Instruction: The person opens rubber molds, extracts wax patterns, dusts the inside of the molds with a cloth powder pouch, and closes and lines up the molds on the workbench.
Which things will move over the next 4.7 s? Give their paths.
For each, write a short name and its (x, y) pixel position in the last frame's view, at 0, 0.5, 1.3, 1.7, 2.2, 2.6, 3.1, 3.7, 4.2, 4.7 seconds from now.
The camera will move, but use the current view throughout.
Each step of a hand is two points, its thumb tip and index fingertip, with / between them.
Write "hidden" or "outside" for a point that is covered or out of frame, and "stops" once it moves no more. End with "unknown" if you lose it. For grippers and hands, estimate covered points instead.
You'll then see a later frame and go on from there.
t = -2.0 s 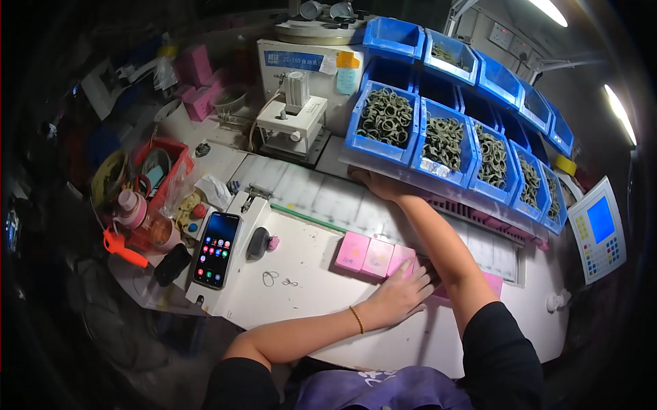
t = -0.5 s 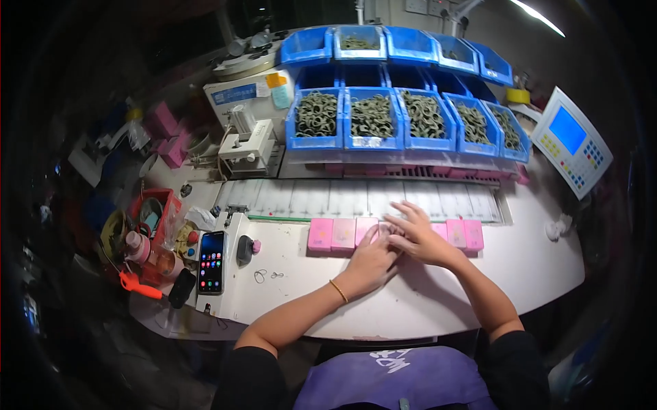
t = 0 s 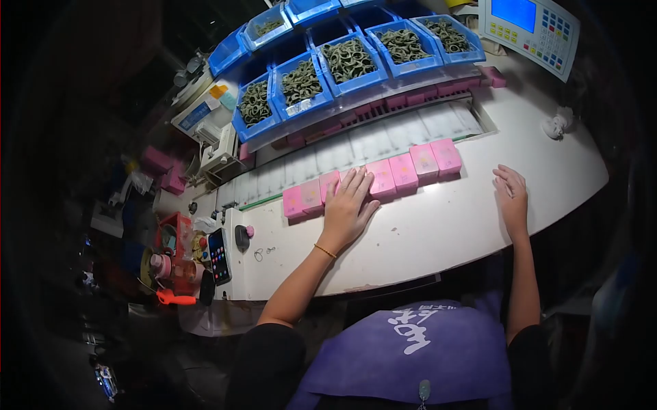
pink rubber mold with round hole: hidden hidden hidden (257, 178) (265, 218) (269, 220) (266, 180) hidden hidden hidden

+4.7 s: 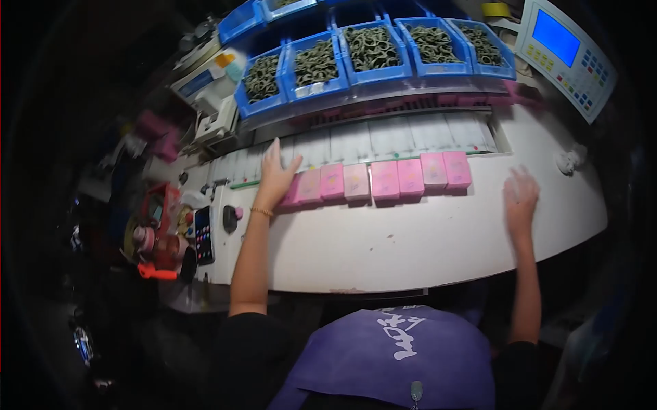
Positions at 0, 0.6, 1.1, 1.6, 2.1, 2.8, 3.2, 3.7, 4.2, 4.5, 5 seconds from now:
pink rubber mold with yellow cavity: (457, 170) (457, 170) (457, 170) (461, 195) (421, 243) stops
left hand: (300, 157)/(275, 141) (334, 209)/(280, 178) (392, 212)/(356, 165) (413, 232)/(390, 195) (425, 261)/(415, 233) (425, 259)/(419, 232) (427, 257)/(419, 231) (430, 256)/(415, 235) (433, 267)/(421, 237) (432, 266)/(422, 236) (428, 260)/(422, 237)
right hand: (511, 185)/(515, 171) (560, 159)/(569, 150) (476, 201)/(495, 159) (450, 211)/(468, 178) (424, 277)/(434, 239) (425, 264)/(435, 228) (429, 263)/(439, 233) (434, 260)/(437, 238) (436, 246)/(426, 233) (428, 247)/(423, 233) (427, 257)/(431, 227)

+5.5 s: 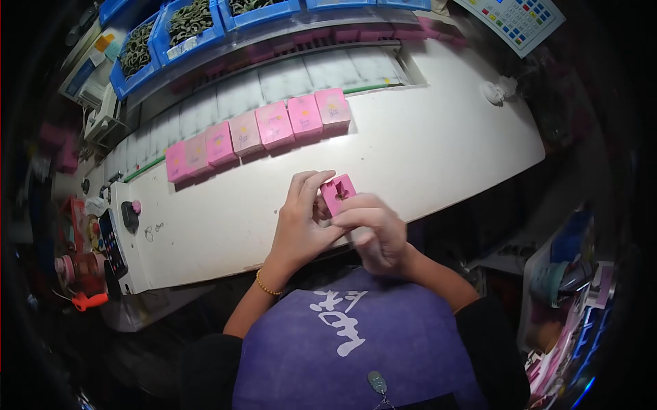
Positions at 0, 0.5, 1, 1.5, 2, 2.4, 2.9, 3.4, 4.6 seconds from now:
pink rubber mold with yellow cavity: (339, 194) (334, 199) (328, 203) (337, 198) (334, 197) (331, 201) (331, 202) (331, 200) (321, 212)
white cloth powder pouch: (499, 90) (499, 90) (499, 90) (499, 90) (499, 90) (499, 90) (492, 93) (417, 143) (430, 158)
green wax ring pattern: hidden (338, 196) (337, 197) (374, 134) (359, 135) stops
pink and yellow mold core half: hidden hidden (341, 190) (377, 127) (363, 125) stops
pink and yellow mold core half: hidden hidden (342, 206) (371, 143) (364, 143) (358, 143) stops
left hand: (348, 217)/(332, 179) (341, 213)/(323, 182) (332, 215)/(318, 183) (338, 203)/(324, 186) (328, 202)/(314, 190) (340, 217)/(319, 164) (344, 221)/(312, 160) (347, 228)/(313, 163) (324, 226)/(306, 180)
right hand: (355, 231)/(345, 209) (354, 195)/(347, 173) (346, 216)/(334, 179) (363, 153)/(383, 122) (354, 175)/(357, 134) (381, 145)/(386, 107) (493, 101)/(494, 89) (425, 175)/(417, 148) (335, 232)/(315, 183)

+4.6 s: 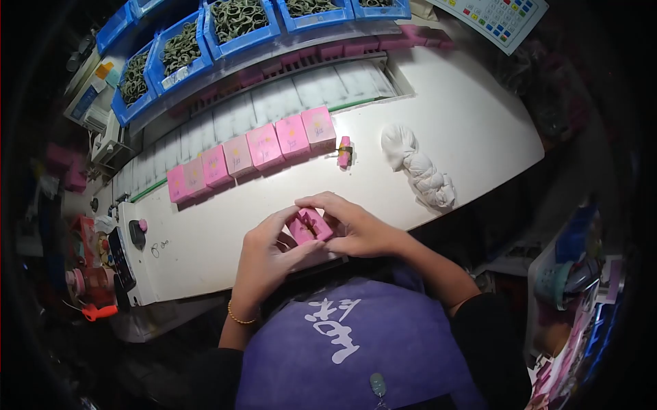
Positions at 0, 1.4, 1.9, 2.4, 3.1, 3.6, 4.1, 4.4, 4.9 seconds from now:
pink rubber mold with yellow cavity: (309, 228) (277, 193) stops
white cloth powder pouch: (417, 167) (417, 167) (417, 167) (417, 167) (417, 167) (417, 167) (417, 167) (417, 167) (416, 151)
green wax ring pattern: (345, 151) (344, 203) (333, 208) (332, 207) (357, 176) (373, 156) stops
pink and yellow mold core half: (345, 143) (356, 177) (344, 181) (344, 181) (344, 181) (334, 214) (340, 214) (345, 221) (333, 203)
pink and yellow mold core half: (344, 160) (347, 211) (340, 213) (333, 216) (335, 220) (323, 221) (328, 222) (343, 241) (340, 218)
left hand: (312, 241)/(293, 199) (331, 222)/(338, 233) (315, 219)/(332, 224) (328, 212)/(340, 231) (338, 227)/(333, 234) (324, 229)/(322, 213) (332, 230)/(326, 208) (351, 259)/(345, 205) (352, 228)/(330, 198)
right hand: (323, 247)/(301, 201) (360, 180)/(351, 183) (332, 227)/(316, 204) (340, 218)/(329, 192) (362, 165)/(355, 148) (343, 222)/(331, 206) (346, 220)/(347, 173) (353, 217)/(356, 158) (420, 174)/(413, 146)

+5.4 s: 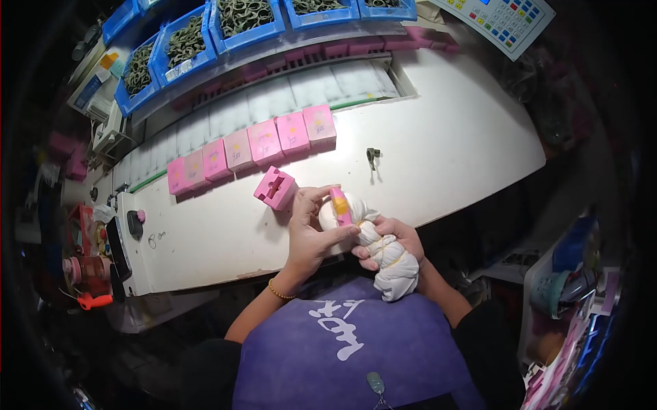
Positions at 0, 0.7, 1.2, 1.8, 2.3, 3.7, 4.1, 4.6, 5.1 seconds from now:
pink rubber mold with yellow cavity: (275, 190) (275, 190) (275, 190) (268, 198) (272, 190) (274, 210) (254, 208) stops
white cloth powder pouch: (374, 244) (424, 175) stops
pink and yellow mold core half: (338, 198) (341, 201) (329, 206) (251, 166) hidden hidden hidden hidden hidden
pink and yellow mold core half: (344, 215) (339, 218) (321, 221) (247, 179) hidden hidden hidden hidden hidden
left hand: (358, 229)/(334, 186) (348, 224)/(342, 190) (335, 218)/(330, 192) (273, 190)/(270, 178) (254, 185)/(261, 174) (288, 238)/(273, 205) (271, 214)/(243, 199) (270, 213)/(242, 198) (270, 217)/(237, 197)
right hand: (379, 229)/(352, 210) (350, 234)/(347, 188) (334, 234)/(334, 195) (246, 192)/(247, 170) (276, 212)/(281, 171) (336, 226)/(326, 188) (476, 307)/(448, 327) unknown

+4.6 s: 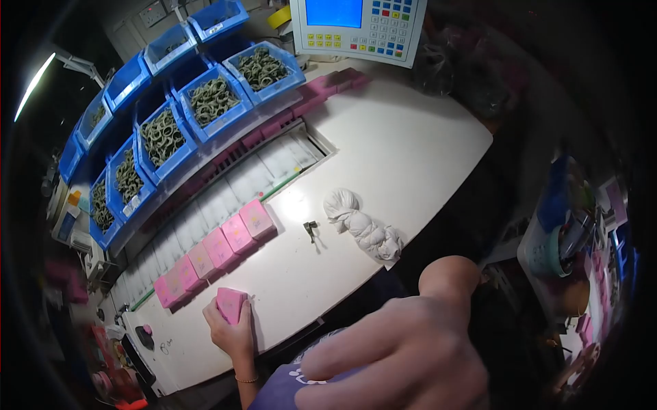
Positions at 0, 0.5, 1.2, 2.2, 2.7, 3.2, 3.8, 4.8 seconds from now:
pink rubber mold with yellow cavity: (231, 305) (231, 306) (247, 308) (228, 316) (229, 319) (230, 322) (147, 288) (130, 275)
green wax ring pattern: (311, 229) (311, 229) (311, 229) (311, 229) hidden hidden (316, 240) (257, 292)
left hand: (246, 304)/(219, 299) (247, 308)/(214, 299) (261, 315)/(229, 306) (259, 300)/(234, 298) unknown
right hand: outside (364, 167)/(351, 161) (392, 25)/(412, 23) (317, 249)/(305, 229) unknown

